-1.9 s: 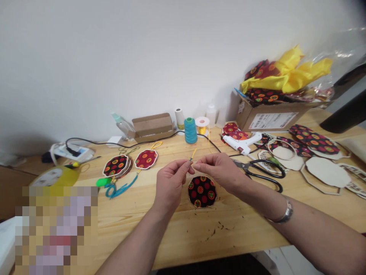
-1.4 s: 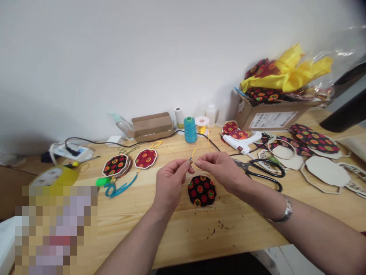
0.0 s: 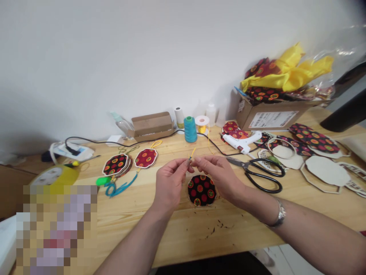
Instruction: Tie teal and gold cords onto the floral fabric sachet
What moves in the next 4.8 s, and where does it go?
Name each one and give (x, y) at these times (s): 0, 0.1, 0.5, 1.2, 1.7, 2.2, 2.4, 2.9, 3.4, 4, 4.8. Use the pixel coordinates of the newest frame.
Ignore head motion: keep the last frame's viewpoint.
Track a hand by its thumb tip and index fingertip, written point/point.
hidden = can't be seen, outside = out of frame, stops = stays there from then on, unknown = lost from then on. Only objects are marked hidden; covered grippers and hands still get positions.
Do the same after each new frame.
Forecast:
thin gold thread: (208, 141) (208, 141) (208, 142) (209, 142) (209, 142) (209, 138) (209, 138) (208, 139) (210, 148) (210, 149) (214, 156)
right hand: (196, 158)/(193, 172) (195, 160)/(192, 171) (191, 166)/(189, 169) (192, 165)/(191, 171) (192, 165)/(194, 169) (200, 156)/(198, 148) (197, 160)/(195, 156) (196, 163)/(197, 168) (189, 185)/(190, 188) (194, 177)/(194, 179) (188, 176)/(196, 187)

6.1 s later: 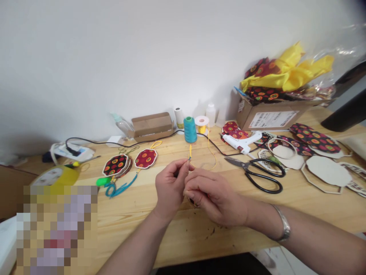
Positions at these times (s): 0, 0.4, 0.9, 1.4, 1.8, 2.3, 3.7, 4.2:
teal tassel with yellow cord loop: (190, 159) (195, 162) (193, 160) (188, 157) (188, 156) (191, 158) (195, 162) (205, 150)
thin gold thread: (215, 161) (215, 162) (215, 162) (210, 146) (213, 155) (216, 161) (209, 141) (215, 162)
left hand: (189, 164)/(191, 165) (193, 173)/(195, 167) (189, 167)/(193, 166) (187, 163)/(189, 161) (185, 162)/(187, 157) (190, 167)/(191, 163) (195, 164)/(199, 166) (197, 165)/(199, 170)
right hand: (192, 193)/(190, 204) (193, 199)/(192, 208) (190, 222)/(186, 226) (194, 172)/(200, 175) (191, 171)/(189, 177) (198, 192)/(186, 198) (195, 160)/(197, 167) (209, 139)/(214, 147)

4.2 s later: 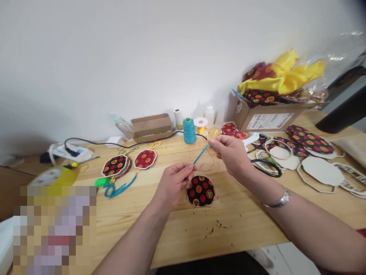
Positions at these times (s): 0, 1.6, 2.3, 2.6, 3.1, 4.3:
teal tassel with yellow cord loop: (204, 150) (185, 173) (185, 173) (187, 174) (186, 173) (184, 178)
black-handled scissors: (260, 167) (260, 167) (250, 169) (255, 158) (218, 155) (211, 169)
thin gold thread: (213, 162) (213, 159) (208, 166) (208, 164) (205, 166) (208, 149)
left hand: (196, 165)/(198, 170) (188, 160)/(191, 163) (188, 160)/(191, 161) (188, 160)/(191, 160) (188, 159)/(191, 159) (186, 159)/(189, 164)
right hand: (208, 140)/(212, 148) (190, 191)/(191, 192) (261, 174)/(250, 166) (257, 166)/(256, 154) (207, 165)/(214, 164) (203, 179)/(215, 178)

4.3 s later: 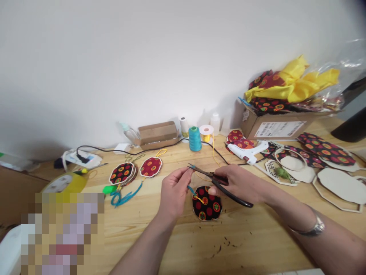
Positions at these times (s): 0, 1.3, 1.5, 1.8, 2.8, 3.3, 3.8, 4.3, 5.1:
teal tassel with yellow cord loop: (191, 189) (191, 194) (190, 194) (190, 194) (188, 182) (192, 177) (204, 179) (179, 163) (176, 176)
black-handled scissors: (220, 183) (221, 183) (221, 182) (221, 178) (259, 187) (278, 191) stops
thin gold thread: (217, 161) (218, 162) (219, 163) (214, 159) (214, 159) (214, 159) (214, 159) (212, 161) (214, 153)
left hand: (192, 169)/(195, 174) (194, 172)/(197, 181) (193, 172)/(197, 179) (192, 171)/(198, 176) (180, 164)/(185, 165) (180, 165)/(176, 156) (205, 182)/(210, 177) (181, 166)/(187, 166) (178, 165)/(184, 164)

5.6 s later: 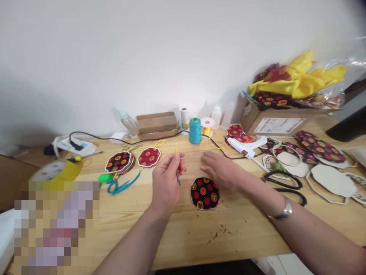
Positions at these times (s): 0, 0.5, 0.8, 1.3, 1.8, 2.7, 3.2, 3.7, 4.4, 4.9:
teal tassel with yellow cord loop: (177, 168) (173, 173) (174, 176) (194, 160) (203, 163) (202, 164) (204, 164) (204, 163) (205, 169) (208, 167)
left hand: (180, 154)/(185, 154) (168, 151)/(175, 151) (169, 152)/(176, 153) (198, 163)/(205, 170) (205, 168)/(211, 179) (201, 166)/(206, 173) (204, 167)/(204, 175) (203, 168)/(205, 175) (205, 168)/(209, 173) (209, 174)/(211, 179)
right hand: (203, 167)/(201, 164) (217, 151)/(217, 167) (223, 149)/(222, 166) (203, 161)/(203, 170) (202, 164)/(205, 170) (204, 162)/(203, 168) (209, 160)/(206, 165) (201, 165)/(203, 170) (207, 159)/(211, 166) (209, 158)/(211, 163)

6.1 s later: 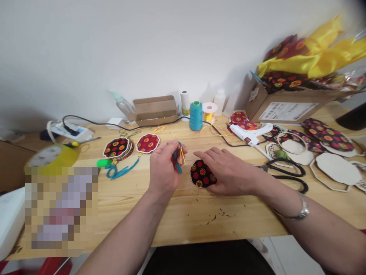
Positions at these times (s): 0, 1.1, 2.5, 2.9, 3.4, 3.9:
teal tassel with yellow cord loop: (180, 156) (198, 163) (193, 164) (191, 163) (189, 162) (186, 160)
black floral fabric sachet: (204, 174) (204, 166) stops
left hand: (178, 141)/(180, 149) (199, 155)/(201, 161) (198, 157)/(199, 163) (195, 153)/(197, 159) (193, 152)/(194, 158) (189, 151)/(189, 157)
right hand: (209, 184)/(195, 154) (213, 161)/(202, 147) (211, 156)/(203, 143) (214, 156)/(206, 147) (215, 154)/(206, 144) (210, 154)/(203, 140)

